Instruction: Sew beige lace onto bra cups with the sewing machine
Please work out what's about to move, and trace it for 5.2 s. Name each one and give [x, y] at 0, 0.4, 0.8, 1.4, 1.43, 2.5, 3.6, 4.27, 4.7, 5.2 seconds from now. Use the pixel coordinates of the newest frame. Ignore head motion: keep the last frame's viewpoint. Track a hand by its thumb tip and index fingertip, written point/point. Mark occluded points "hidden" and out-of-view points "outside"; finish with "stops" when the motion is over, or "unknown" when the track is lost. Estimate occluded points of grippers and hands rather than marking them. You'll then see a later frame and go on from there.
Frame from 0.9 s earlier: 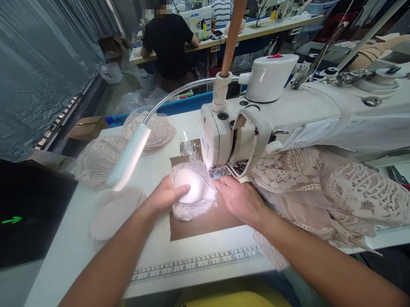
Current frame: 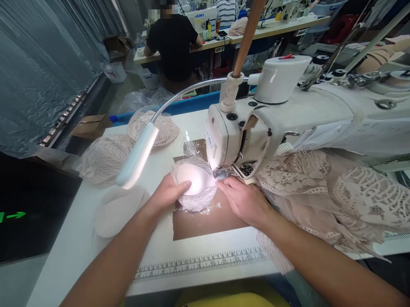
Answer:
lace-covered bra cup: [193, 183] [193, 183] [193, 183] [192, 182] [192, 181] [190, 174] stops
left hand: [193, 181]/[192, 170] [191, 180]/[188, 164] [188, 188]/[188, 181] [188, 211]/[193, 210] [191, 210]/[196, 210] [206, 198]/[215, 189] [210, 198]/[215, 187] [213, 194]/[215, 181] [211, 200]/[210, 197] [212, 195]/[216, 187]
right hand: [229, 189]/[216, 185] [228, 195]/[214, 193] [230, 189]/[216, 185] [231, 189]/[219, 187] [230, 190]/[219, 188] [229, 193]/[214, 195] [231, 193]/[215, 194] [230, 187]/[217, 183] [226, 190]/[218, 187] [226, 195]/[217, 196]

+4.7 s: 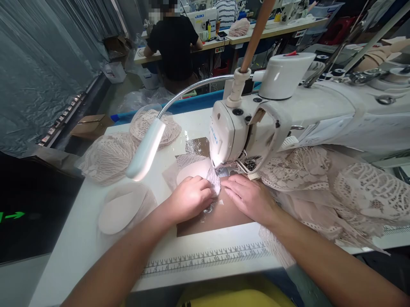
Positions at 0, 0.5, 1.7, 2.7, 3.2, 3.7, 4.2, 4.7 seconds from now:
lace-covered bra cup: [192, 171] [191, 170] [191, 167] [188, 163] [182, 157] [182, 164] [171, 162] [171, 162]
lace-covered bra cup: [123, 211] [123, 211] [123, 211] [123, 211] [123, 211] [123, 211] [172, 240] [210, 204]
left hand: [214, 197]/[213, 194] [215, 192]/[218, 184] [212, 187]/[208, 190] [213, 190]/[215, 179] [206, 179]/[205, 166] [176, 181]/[172, 166] [158, 234]/[158, 230] [197, 179]/[203, 173]
right hand: [229, 187]/[221, 184] [229, 192]/[220, 193] [222, 182]/[220, 180] [228, 187]/[217, 183] [229, 187]/[217, 181] [227, 189]/[216, 184] [228, 189]/[217, 182] [228, 199]/[232, 209]

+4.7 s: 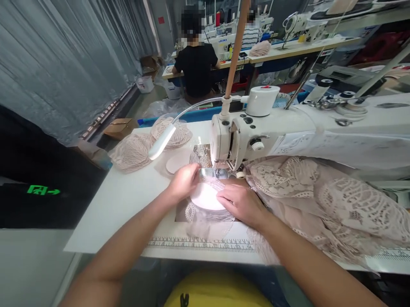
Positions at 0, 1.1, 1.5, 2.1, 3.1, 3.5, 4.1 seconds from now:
lace-covered bra cup: [208, 202] [206, 210] [203, 204] [202, 204] [202, 203] [202, 202] [201, 196]
left hand: [198, 175]/[204, 172] [212, 193]/[217, 178] [206, 188]/[216, 177] [212, 189]/[215, 185] [208, 190]/[220, 185] [210, 187]/[221, 181] [208, 187]/[220, 180]
right hand: [222, 195]/[225, 206] [220, 188]/[220, 185] [225, 183]/[219, 182] [227, 188]/[219, 189] [226, 186]/[218, 185] [227, 185]/[219, 183] [227, 186]/[218, 187]

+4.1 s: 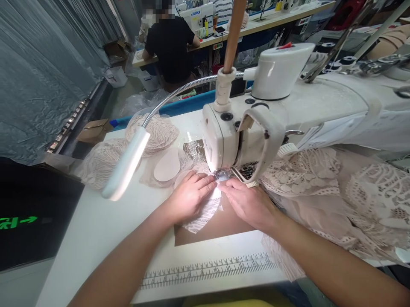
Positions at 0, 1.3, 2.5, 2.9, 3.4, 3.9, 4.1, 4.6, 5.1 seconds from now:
lace-covered bra cup: [200, 200] [196, 188] [193, 181] stops
left hand: [207, 195]/[220, 185] [208, 197]/[203, 202] [213, 206]/[218, 188] [210, 208]/[217, 198] [211, 212]/[219, 207] [211, 213]/[220, 208] [212, 213]/[220, 208] [212, 214]/[220, 209] [210, 195]/[217, 185]
right hand: [230, 191]/[219, 192] [231, 191]/[220, 191] [231, 191]/[217, 185] [231, 201]/[217, 202] [232, 206]/[219, 208] [231, 207]/[220, 208] [232, 205]/[218, 205] [230, 207]/[221, 208] [230, 208]/[222, 209]

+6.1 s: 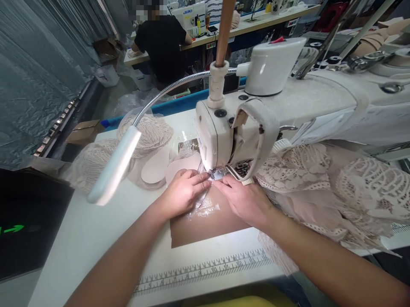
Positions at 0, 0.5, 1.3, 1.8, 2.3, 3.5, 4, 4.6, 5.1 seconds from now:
lace-covered bra cup: [185, 169] [183, 167] [201, 198] [197, 195] [193, 189] [178, 173] [175, 170] [192, 206] [195, 218]
metal thread snips: hidden hidden hidden hidden hidden hidden hidden [244, 209] [239, 196]
right hand: [230, 189]/[215, 182] [229, 190]/[215, 186] [229, 187]/[219, 184] [225, 196]/[218, 196] [223, 200]/[223, 202] [221, 196]/[215, 191] [227, 197]/[226, 201] [262, 216]/[255, 212] [261, 207]/[240, 197]

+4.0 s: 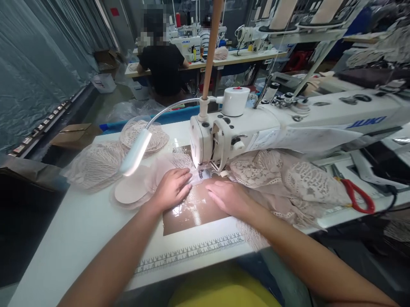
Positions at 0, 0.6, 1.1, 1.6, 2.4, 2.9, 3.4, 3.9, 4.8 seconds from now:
lace-covered bra cup: [171, 168] [185, 197] [185, 209] [186, 224] [186, 229] [187, 233] [186, 234] [186, 229] [197, 224]
metal thread snips: hidden [226, 201] [222, 192] [215, 190] [199, 185] [198, 197] [197, 198] [203, 196] [207, 197]
left hand: [191, 185]/[195, 175] [189, 212]/[197, 215] [182, 189]/[178, 174] [188, 196]/[188, 198] [192, 200]/[192, 202] [194, 204]/[180, 209] [194, 206]/[191, 208] [179, 206]/[185, 193] [168, 194]/[170, 193]
right hand: [212, 191]/[212, 195] [239, 206]/[234, 204] [238, 200]/[223, 193] [216, 190]/[207, 189] [199, 187]/[197, 193] [194, 200]/[193, 199] [191, 202]/[189, 195] [193, 205]/[194, 197] [203, 200]/[204, 202]

